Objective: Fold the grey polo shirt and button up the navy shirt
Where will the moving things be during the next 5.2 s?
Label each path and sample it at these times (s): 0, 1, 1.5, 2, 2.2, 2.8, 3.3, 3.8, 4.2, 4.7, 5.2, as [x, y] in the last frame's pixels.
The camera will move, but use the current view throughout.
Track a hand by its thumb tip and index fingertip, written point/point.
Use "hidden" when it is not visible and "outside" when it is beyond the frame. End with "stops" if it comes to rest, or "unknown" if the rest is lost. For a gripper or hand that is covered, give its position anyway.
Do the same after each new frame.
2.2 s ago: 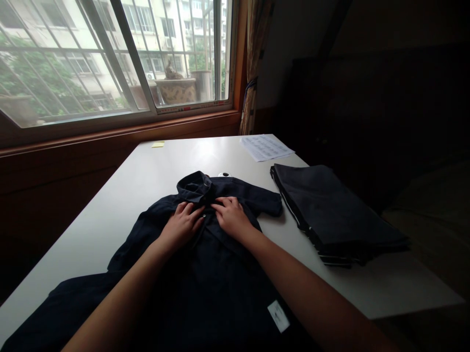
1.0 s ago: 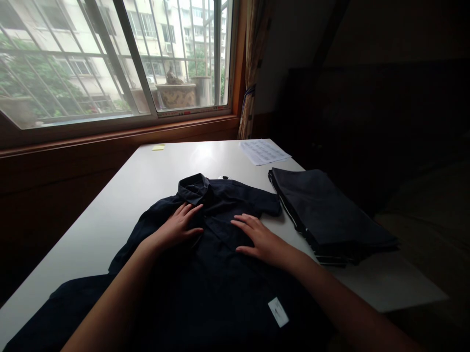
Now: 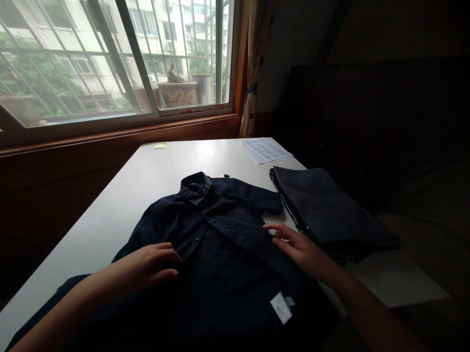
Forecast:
left hand: [176, 274]/[184, 266] [187, 317]/[211, 290] [191, 303]/[205, 289] [220, 225]/[226, 215] [223, 222]/[223, 222] [205, 232]/[200, 236] [204, 234]/[209, 234] [203, 233]/[208, 231] [203, 237]/[211, 230] [208, 241]/[213, 240] [203, 239]/[203, 238]
right hand: [275, 240]/[265, 228] [263, 250]/[257, 250] [267, 232]/[262, 232] [266, 226]/[262, 228] [261, 247]/[259, 244] [240, 286]/[237, 276] [221, 270]/[214, 249] [225, 268]/[220, 255] [232, 258]/[230, 259] [230, 260]/[223, 258] [238, 269]/[228, 265]

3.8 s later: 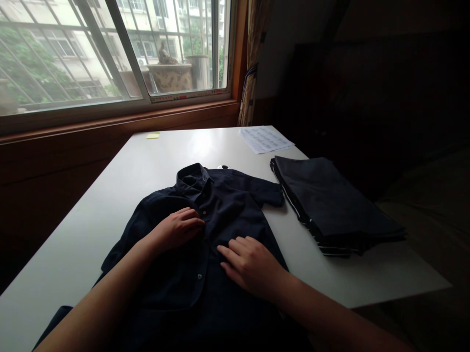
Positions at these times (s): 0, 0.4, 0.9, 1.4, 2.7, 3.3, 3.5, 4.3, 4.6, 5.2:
left hand: [200, 228]/[206, 226] [200, 232]/[209, 225] [205, 236]/[211, 236] [200, 235]/[200, 234] [205, 225]/[205, 214] [204, 243]/[209, 238] [207, 243]/[210, 242] [202, 238]/[206, 240] [202, 234]/[203, 237] [205, 235]/[206, 237]
right hand: [224, 265]/[218, 250] [231, 253]/[229, 254] [230, 257]/[222, 255] [238, 266]/[227, 262] [210, 227]/[209, 230] [217, 220]/[217, 222] [218, 221]/[218, 223] [220, 221]/[219, 221] [219, 222]/[218, 223] [214, 226]/[212, 227]

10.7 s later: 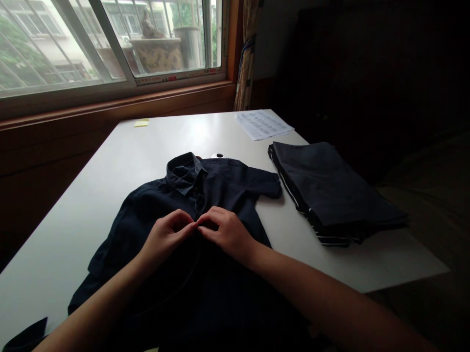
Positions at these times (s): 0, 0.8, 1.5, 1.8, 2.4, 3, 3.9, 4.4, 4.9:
left hand: [197, 226]/[193, 226] [195, 224]/[194, 218] [195, 223]/[192, 220] [196, 225]/[195, 214] [194, 224]/[195, 215] [195, 223]/[192, 218] [196, 225]/[190, 222] [195, 223]/[182, 222] [196, 224]/[188, 223]

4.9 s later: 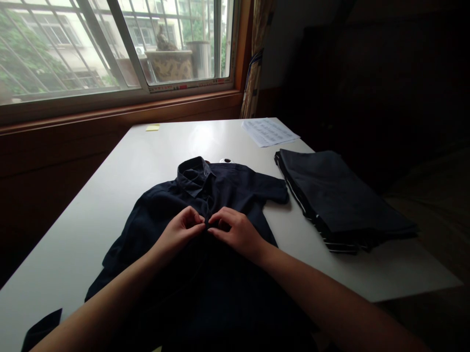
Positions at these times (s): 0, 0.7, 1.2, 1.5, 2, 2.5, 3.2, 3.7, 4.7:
right hand: [211, 232]/[209, 225] [212, 231]/[210, 226] [213, 227]/[209, 225] [214, 226]/[212, 226] [215, 225]/[213, 226] [213, 228]/[211, 228] [212, 230]/[210, 225] [217, 223]/[213, 220] [223, 223]/[216, 216]

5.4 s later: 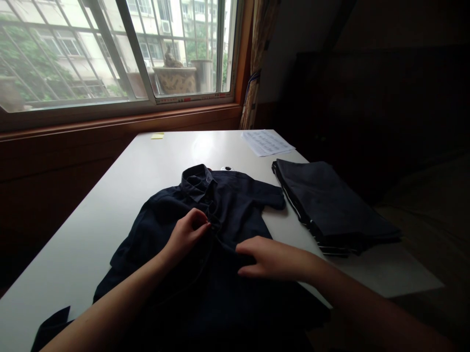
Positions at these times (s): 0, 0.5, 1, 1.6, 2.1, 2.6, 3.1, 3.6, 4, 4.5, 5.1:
navy button-up shirt: [208, 260] [208, 260] [204, 253] [190, 235] [191, 238] [191, 244] [199, 244] [221, 247] [222, 247] [220, 243] [216, 241]
left hand: [211, 225]/[208, 222] [183, 206]/[186, 202] [164, 196]/[166, 192] [153, 168]/[156, 163] [137, 210]/[137, 191] [109, 270]/[118, 242] [141, 272]/[149, 250] [181, 307]/[192, 280] [202, 231]/[208, 229] [212, 221]/[217, 218] [213, 224]/[218, 221]
right hand: [243, 277]/[245, 270] [252, 213]/[248, 209] [235, 207]/[230, 196] [227, 182]/[224, 173] [233, 184]/[229, 178] [237, 224]/[236, 210] [237, 242]/[226, 233] [275, 207]/[264, 204] [244, 230]/[238, 217] [240, 231]/[237, 229] [226, 226]/[222, 225]

